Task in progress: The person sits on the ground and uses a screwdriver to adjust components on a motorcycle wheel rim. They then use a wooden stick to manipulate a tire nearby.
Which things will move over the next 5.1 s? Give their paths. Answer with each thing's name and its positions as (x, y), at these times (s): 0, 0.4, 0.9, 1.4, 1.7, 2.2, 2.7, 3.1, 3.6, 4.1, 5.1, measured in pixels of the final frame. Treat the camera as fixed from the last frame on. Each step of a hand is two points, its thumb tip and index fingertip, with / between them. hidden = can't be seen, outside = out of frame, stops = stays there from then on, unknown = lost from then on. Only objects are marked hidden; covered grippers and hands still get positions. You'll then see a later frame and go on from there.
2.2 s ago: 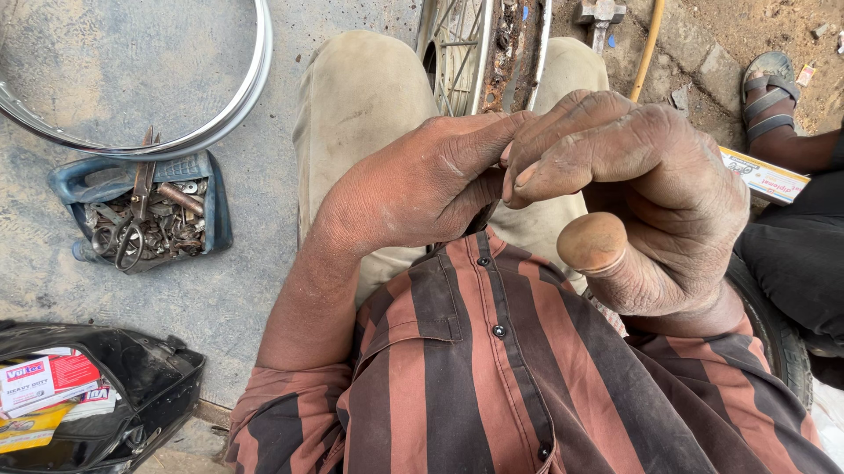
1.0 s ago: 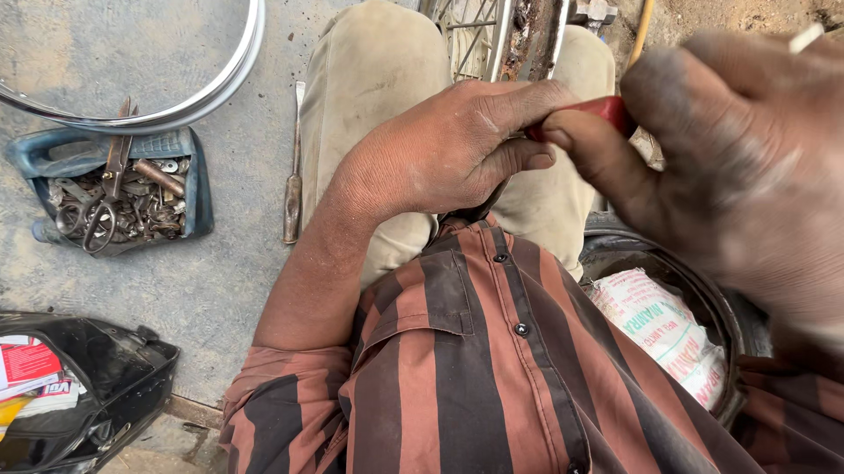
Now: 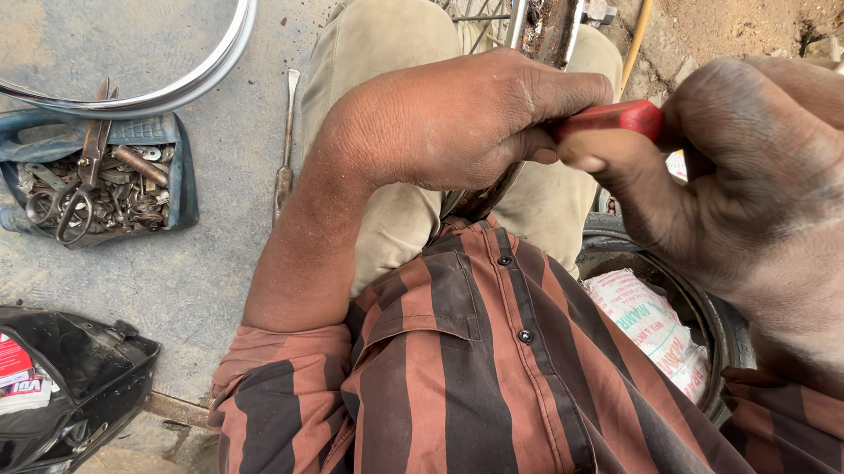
red-handled screwdriver: (604, 121) (590, 158) (641, 128) (606, 134) (596, 142) (592, 140) (584, 130) (594, 129) (578, 138) (596, 136) (695, 159)
rusty spoked motorcycle wheel: (521, 29) (526, 36) (531, 37) (527, 39) (526, 37) (526, 37) (510, 39) (513, 37) (503, 42) (509, 42) (540, 47)
left hand: (557, 146)/(606, 115) (581, 173)/(633, 150) (590, 169)/(618, 140) (581, 174)/(623, 134) (579, 165)/(592, 142) (571, 162)/(592, 139) (567, 160)/(573, 126) (563, 154)/(569, 122) (556, 157)/(568, 127) (544, 179)/(570, 108) (232, 83)/(223, 75)
right hand: (583, 159)/(672, 147) (627, 222)/(600, 129) (635, 201)/(609, 132) (624, 207)/(596, 150) (608, 195)/(631, 127) (600, 211)/(612, 130) (596, 187)/(607, 123) (591, 194)/(613, 86) (591, 193)/(556, 142) (579, 157)/(591, 104) (693, 168)/(687, 169)

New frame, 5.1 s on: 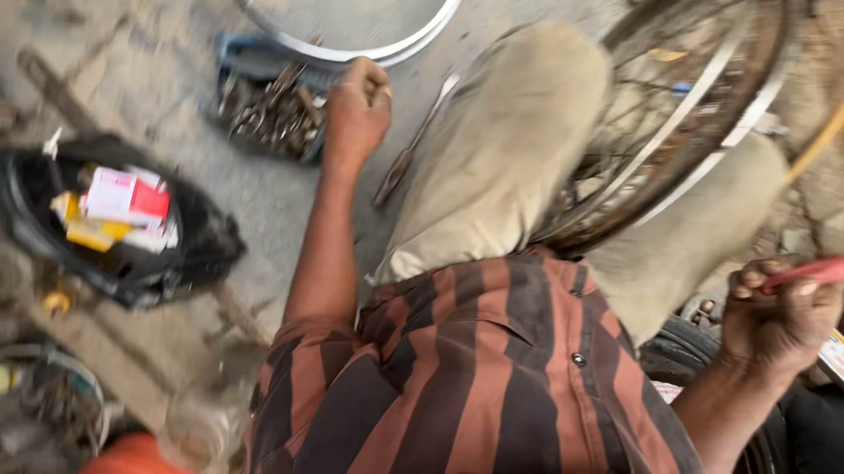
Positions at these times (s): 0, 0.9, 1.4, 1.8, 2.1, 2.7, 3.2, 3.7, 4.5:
red-handled screwdriver: (807, 275) (728, 210) (705, 218) (692, 201) (668, 178) (668, 157) (679, 148) (698, 149) (826, 78)
rusty spoked motorcycle wheel: (666, 125) (606, 145) (592, 107) (597, 62) (586, 71) (569, 80) (568, 86) (566, 80) (593, 117)
left hand: (386, 91)/(382, 83) (606, 227)/(596, 175) (677, 39)/(656, 71) (695, 94)/(657, 71) (676, 118)/(663, 95) (667, 123)/(654, 101) (669, 124)/(656, 102) (664, 127)/(653, 104) (668, 135)/(630, 71)
right hand: (802, 284)/(794, 283) (714, 215)/(710, 209) (700, 247)/(708, 223) (703, 229)/(701, 203) (682, 202)/(671, 183) (690, 184)/(681, 165) (699, 182)/(709, 155) (709, 175)/(733, 156) (777, 83)/outside

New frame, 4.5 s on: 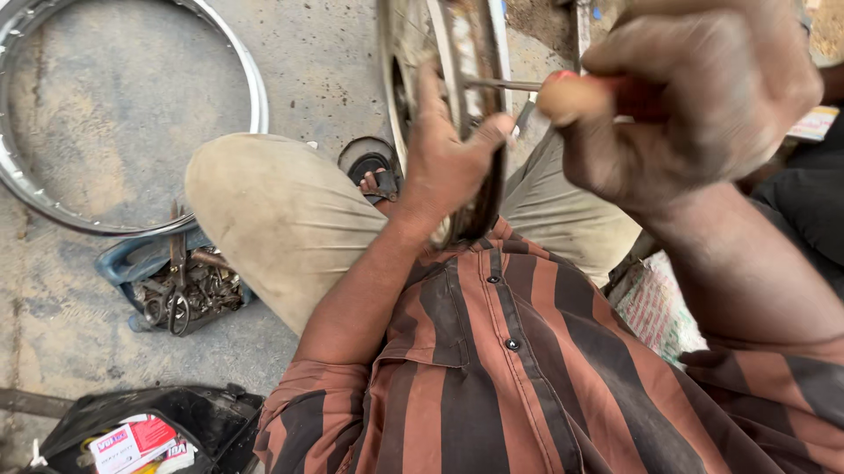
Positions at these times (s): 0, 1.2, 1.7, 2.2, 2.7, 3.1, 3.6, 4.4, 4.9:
red-handled screwdriver: (580, 90) (546, 54) (540, 65) (547, 79) (534, 76) (531, 87) (525, 83) (527, 92) (520, 99)
rusty spoked motorcycle wheel: (446, 99) (454, 148) (455, 136) (456, 141) (458, 169) (441, 176) (438, 166) (443, 156) (439, 155)
left hand: (504, 123)/(443, 63) (492, 80)/(493, 56) (491, 78)/(493, 56) (496, 86)/(503, 58) (511, 104)/(541, 57) (501, 104)/(533, 54) (491, 99)/(537, 60) (489, 126)/(507, 91) (487, 130)/(497, 98)
right hand: (537, 114)/(598, 58) (556, 100)/(589, 35) (532, 128)/(581, 47) (541, 119)/(629, 77) (566, 151)/(614, 82) (538, 179)/(581, 95) (524, 136)/(598, 88) (534, 138)/(550, 90) (541, 141)/(555, 71)

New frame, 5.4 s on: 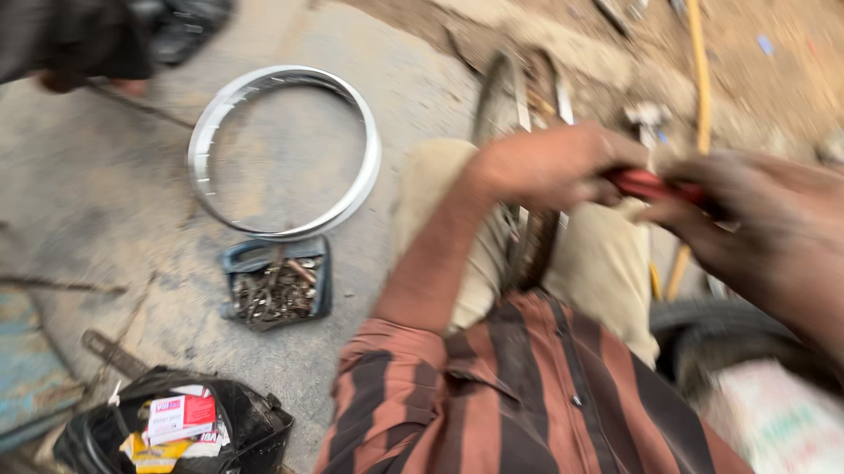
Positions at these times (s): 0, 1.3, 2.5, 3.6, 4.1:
red-handled screwdriver: (646, 186) (659, 183) (616, 196) (659, 213) (677, 199)
rusty spoked motorcycle wheel: (525, 151) (547, 127) (518, 221) (528, 238) (530, 236)
left hand: (617, 197)/(665, 178) (644, 213)/(663, 184) (624, 223)/(640, 207) (645, 234)/(641, 216) (659, 233)/(650, 200)
right hand: (639, 210)/(675, 176) (684, 212)/(690, 170) (656, 241)/(638, 213) (682, 221)/(692, 194) (682, 221)/(695, 194)

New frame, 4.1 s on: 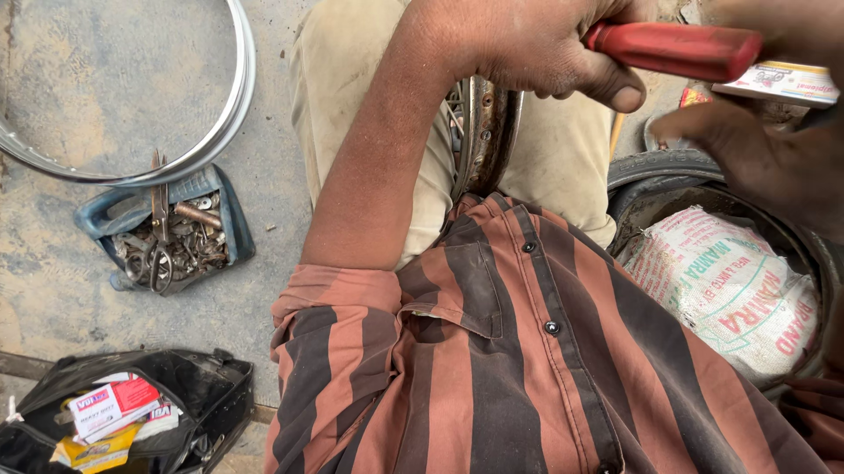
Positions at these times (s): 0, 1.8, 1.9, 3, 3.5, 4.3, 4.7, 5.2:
red-handled screwdriver: (666, 50) (645, 44) outside (593, 46) (591, 51) (596, 48) (591, 43) (597, 35)
rusty spoked motorcycle wheel: (481, 132) (476, 132) (478, 114) (451, 31) (446, 29) (446, 28) (444, 20) (449, 17)
left hand: (644, 102)/(628, 57) (603, 94)/(612, 11) (552, 50)/outside (473, 33)/(477, 11) (462, 27)/(473, 4) (458, 27)/outside (467, 22)/outside (464, 12)/outside
right hand: (674, 81)/(693, 38) (672, 71)/(722, 10) (774, 38)/(758, 19) (640, 63)/(619, 63) (642, 63)/(618, 65) (642, 61)/(612, 61) (643, 61)/(618, 61) (650, 46)/(610, 44)

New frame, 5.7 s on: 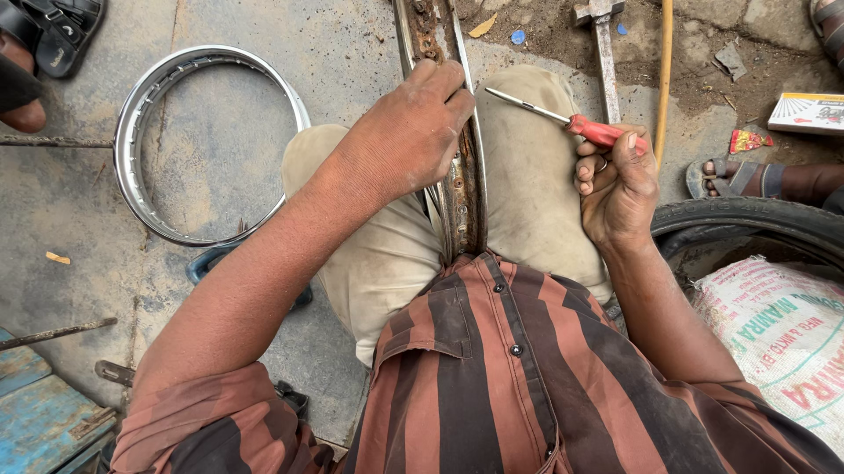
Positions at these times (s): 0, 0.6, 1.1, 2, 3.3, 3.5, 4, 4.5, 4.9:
red-handled screwdriver: (583, 126) (582, 124) (615, 139) (644, 178) (502, 157) (496, 157) (466, 153) hidden hidden
rusty spoked motorcycle wheel: (446, 138) (445, 135) (439, 139) (439, 139) (418, 118) (419, 119) (393, 116) (419, 98) (420, 111)
left hand: (449, 135)/(456, 109) (442, 136)/(455, 102) (252, 139)/(238, 139) (401, 242)/(361, 182) (474, 157)/(444, 111) (476, 156)/(440, 109) (451, 160)/(460, 144) (452, 173)/(462, 147) (463, 178)/(467, 158)
right hand: (634, 131)/(611, 136) (635, 132)/(612, 134) (672, 145)/(632, 146) (701, 234)/(711, 173) (493, 196)/(556, 136) (487, 189)/(549, 132) (487, 165)/(491, 152) (479, 278)/(523, 206) (427, 327)/(482, 255)

